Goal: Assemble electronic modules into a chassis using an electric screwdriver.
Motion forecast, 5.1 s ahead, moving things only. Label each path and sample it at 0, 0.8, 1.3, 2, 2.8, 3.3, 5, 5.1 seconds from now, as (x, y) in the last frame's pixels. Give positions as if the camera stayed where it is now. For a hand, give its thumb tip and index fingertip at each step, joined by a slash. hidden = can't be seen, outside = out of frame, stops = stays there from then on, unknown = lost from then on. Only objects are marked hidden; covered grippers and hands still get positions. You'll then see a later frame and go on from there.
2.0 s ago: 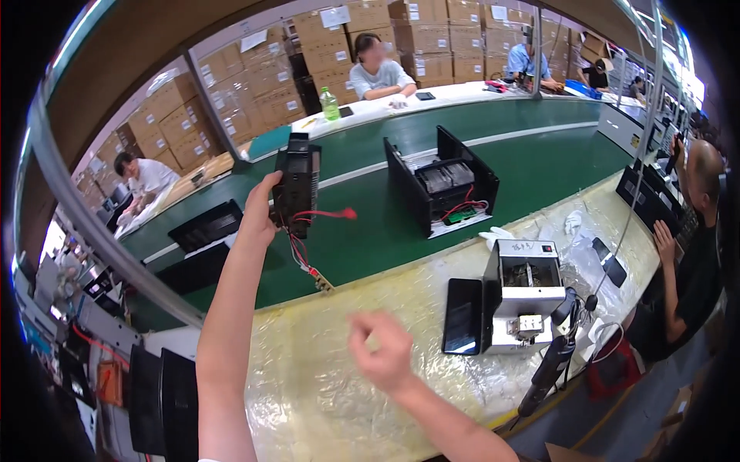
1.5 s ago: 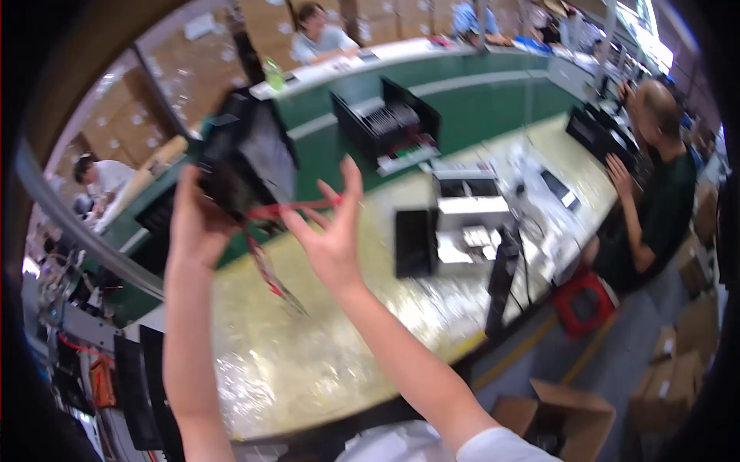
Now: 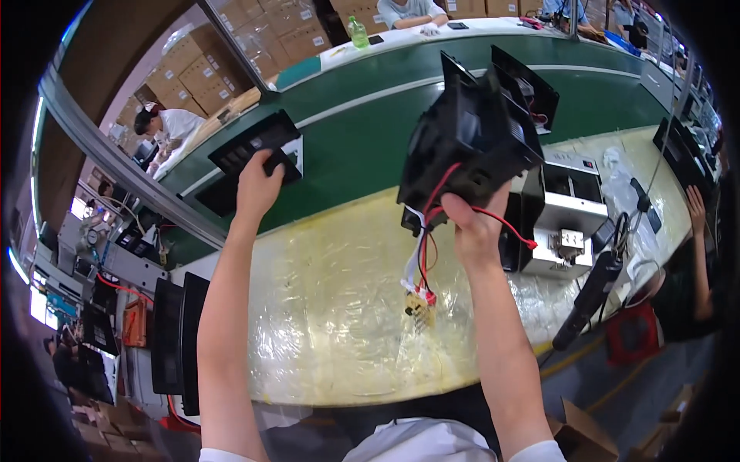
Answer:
black heatsink and fan module: (468, 144) (442, 129) (470, 109) (488, 2) (381, 191) (377, 179) (375, 283) (375, 283)
black and white chassis: (254, 165) (260, 147) (296, 226) (373, 304) stops
small wired circuit board: (419, 310) (417, 289) (449, 290) (393, 356) (331, 344) (323, 335) (449, 361) (447, 362)
left hand: (280, 168)/(268, 150) (242, 147)/(234, 152) (263, 279)/(250, 276) (454, 352)/(359, 339) (315, 354)/(290, 351) (299, 360)/(282, 343) (440, 389)/(439, 367) (437, 391)/(436, 369)
right hand: (443, 201)/(482, 144) (443, 138)/(450, 108) (497, 131)/(464, 104) (407, 125)/(625, 12) (408, 279)/(464, 134) (399, 260)/(453, 131) (636, 253)/(661, 226) (640, 261)/(665, 236)

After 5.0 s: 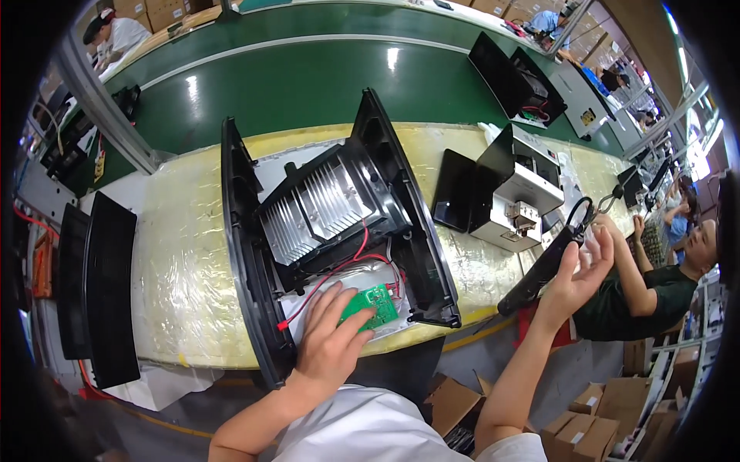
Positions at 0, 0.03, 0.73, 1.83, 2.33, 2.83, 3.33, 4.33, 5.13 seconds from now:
black electric screwdriver: (541, 271) (541, 271) (636, 329) (610, 171) (674, 262) (559, 300) (530, 275) (633, 204) (671, 318)
small wired circuit board: (370, 307) (369, 306) (351, 310) (350, 315) (374, 311) (371, 305) (376, 310) (360, 295) (360, 291)
left hand: (367, 333)/(367, 311) (364, 335)/(365, 312) (345, 341)/(348, 321) (328, 343)/(330, 325) (360, 336)/(364, 318) (384, 324)/(390, 304) (386, 327)/(391, 309) (344, 321)/(338, 296) (349, 326)/(353, 305)
right hand: (565, 240)/(593, 224) (566, 248)/(594, 234) (637, 343)/(667, 275) (573, 169)/(588, 124) (667, 234)/(648, 254) (478, 276)/(562, 198) (423, 264)/(488, 199) (603, 184)/(635, 161) (685, 291)/(666, 306)

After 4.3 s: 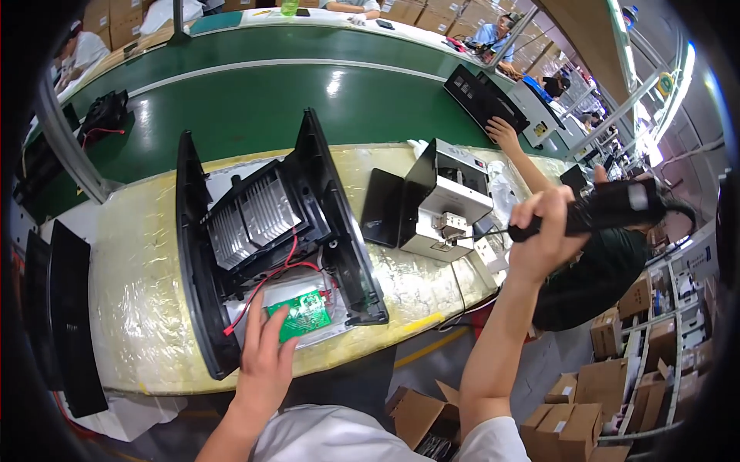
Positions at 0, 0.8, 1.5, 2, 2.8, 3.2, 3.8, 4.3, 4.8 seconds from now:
black electric screwdriver: (590, 211) (643, 316) (239, 287) (240, 259) (577, 181) (556, 161) (465, 288) (363, 360) (470, 330)
left hand: (295, 342)/(287, 317) (300, 347)/(303, 326) (314, 349)/(320, 324) (311, 347)/(318, 322) (282, 346)/(281, 335) (291, 351)/(288, 336) (320, 343)/(319, 323) (326, 351)/(325, 329) (307, 352)/(308, 335)
right hand: (557, 193)/(592, 168) (654, 294)/(632, 311) (310, 261)/(366, 176) (293, 258)/(326, 195) (531, 171)/(564, 142) (517, 168)/(530, 142) (416, 319)/(495, 209) (347, 331)/(408, 267) (384, 320)/(439, 225)

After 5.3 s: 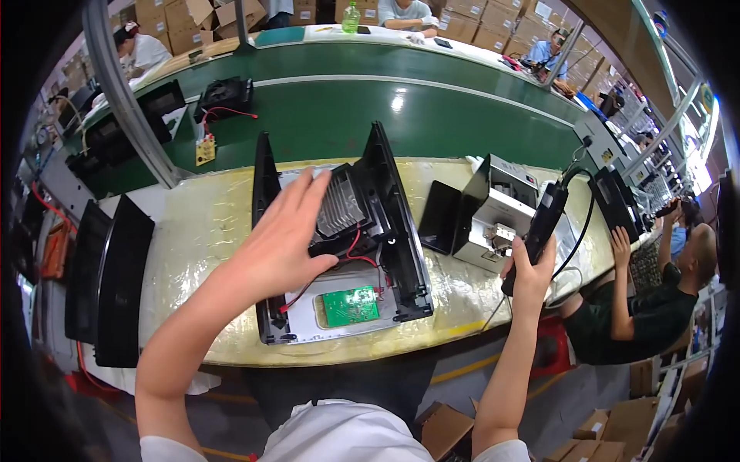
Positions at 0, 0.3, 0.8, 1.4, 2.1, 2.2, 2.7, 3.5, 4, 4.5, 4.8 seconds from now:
black heatsink and fan module: (335, 208) (330, 209) (353, 225) (347, 217) (349, 250) (348, 250) (346, 255) (335, 243) (374, 87) stops
black and white chassis: (339, 243) (339, 243) (338, 234) (335, 231) (340, 237) (339, 236) (334, 238) (341, 220) (369, 93) stops
black electric screwdriver: (536, 233) (517, 284) stops
small wired circuit board: (349, 306) (349, 306) (349, 306) (349, 306) (349, 306) (349, 306) (349, 306) (343, 303) (381, 115) stops
left hand: (329, 257)/(327, 174) (330, 255)/(331, 160) (344, 274)/(363, 173) (350, 264)/(365, 166) (347, 291)/(378, 196) (346, 293)/(377, 200) (349, 300)/(379, 221) (288, 285)/(267, 220) (365, 159)/(353, 140) (353, 182)/(354, 173) (315, 153)/(311, 141)
right hand: (518, 239)/(535, 221) (439, 268)/(458, 222) (419, 252)/(415, 211) (329, 332)/(321, 321) (437, 280)/(439, 237) (440, 276)/(442, 233) (429, 279)/(427, 240) (414, 291)/(427, 246) (597, 385)/(586, 397) outside (362, 229)/(357, 236)

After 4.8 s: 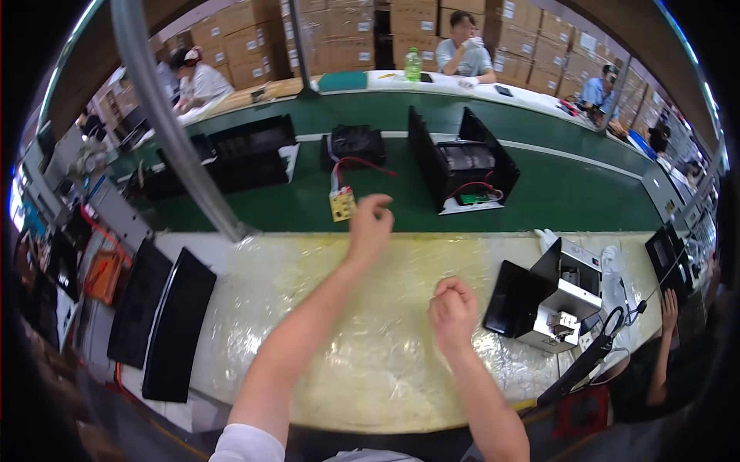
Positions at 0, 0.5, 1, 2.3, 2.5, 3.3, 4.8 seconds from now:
black heatsink and fan module: (354, 148) (343, 157) (337, 133) (407, 142) (401, 146) (462, 145) (307, 286)
black and white chassis: (252, 155) (252, 155) (252, 155) (198, 177) (203, 179) (282, 222) (329, 334)
small wired circuit board: (342, 204) (342, 204) (332, 247) (399, 319) (380, 315) (359, 327) (364, 342)
left hand: (386, 214)/(382, 201) (355, 159)/(316, 138) (284, 116)/(314, 126) (323, 169)/(340, 159) (299, 172)/(312, 158) (258, 242)/(263, 224) (365, 361)/(362, 338)
right hand: (432, 304)/(427, 311) (357, 343)/(350, 338) (394, 293)/(406, 271) (311, 201)/(426, 131) (310, 206)/(418, 133) (360, 229)/(467, 144) (373, 287)/(314, 247)

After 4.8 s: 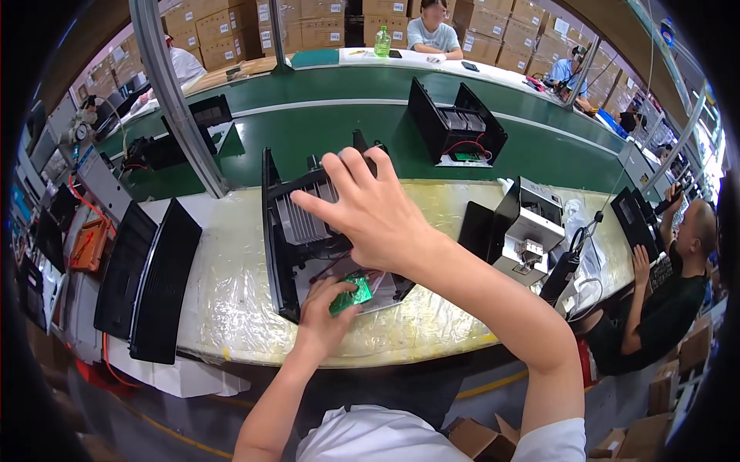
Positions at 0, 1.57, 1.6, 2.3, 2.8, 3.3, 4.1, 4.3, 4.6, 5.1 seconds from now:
black electric screwdriver: (560, 277) (665, 312) (670, 298) (596, 193) (662, 332) (506, 244) (461, 223) (630, 262) (631, 220) (624, 223)
black heatsink and fan module: (314, 214) (326, 243) stops
small wired circuit board: (350, 293) (346, 340) (347, 339) (335, 333) (374, 332) (393, 329) (379, 324) (368, 321) stops
left hand: (354, 311)/(349, 288) (350, 364)/(353, 343) (348, 365)/(351, 343) (335, 356)/(336, 336) (378, 354)/(379, 336) (399, 349)/(400, 333) (382, 347)/(383, 331) (369, 348)/(370, 327) (372, 342)/(374, 323) (365, 377)/(355, 341)
right hand: (359, 231)/(303, 194) (681, 316)/(689, 258) (680, 303)/(688, 244) (569, 200)/(574, 169) (678, 329)/(709, 238) (406, 258)/(467, 185) (381, 254)/(418, 203) (585, 247)/(618, 184) (595, 208)/(622, 181) (606, 219)/(607, 219)

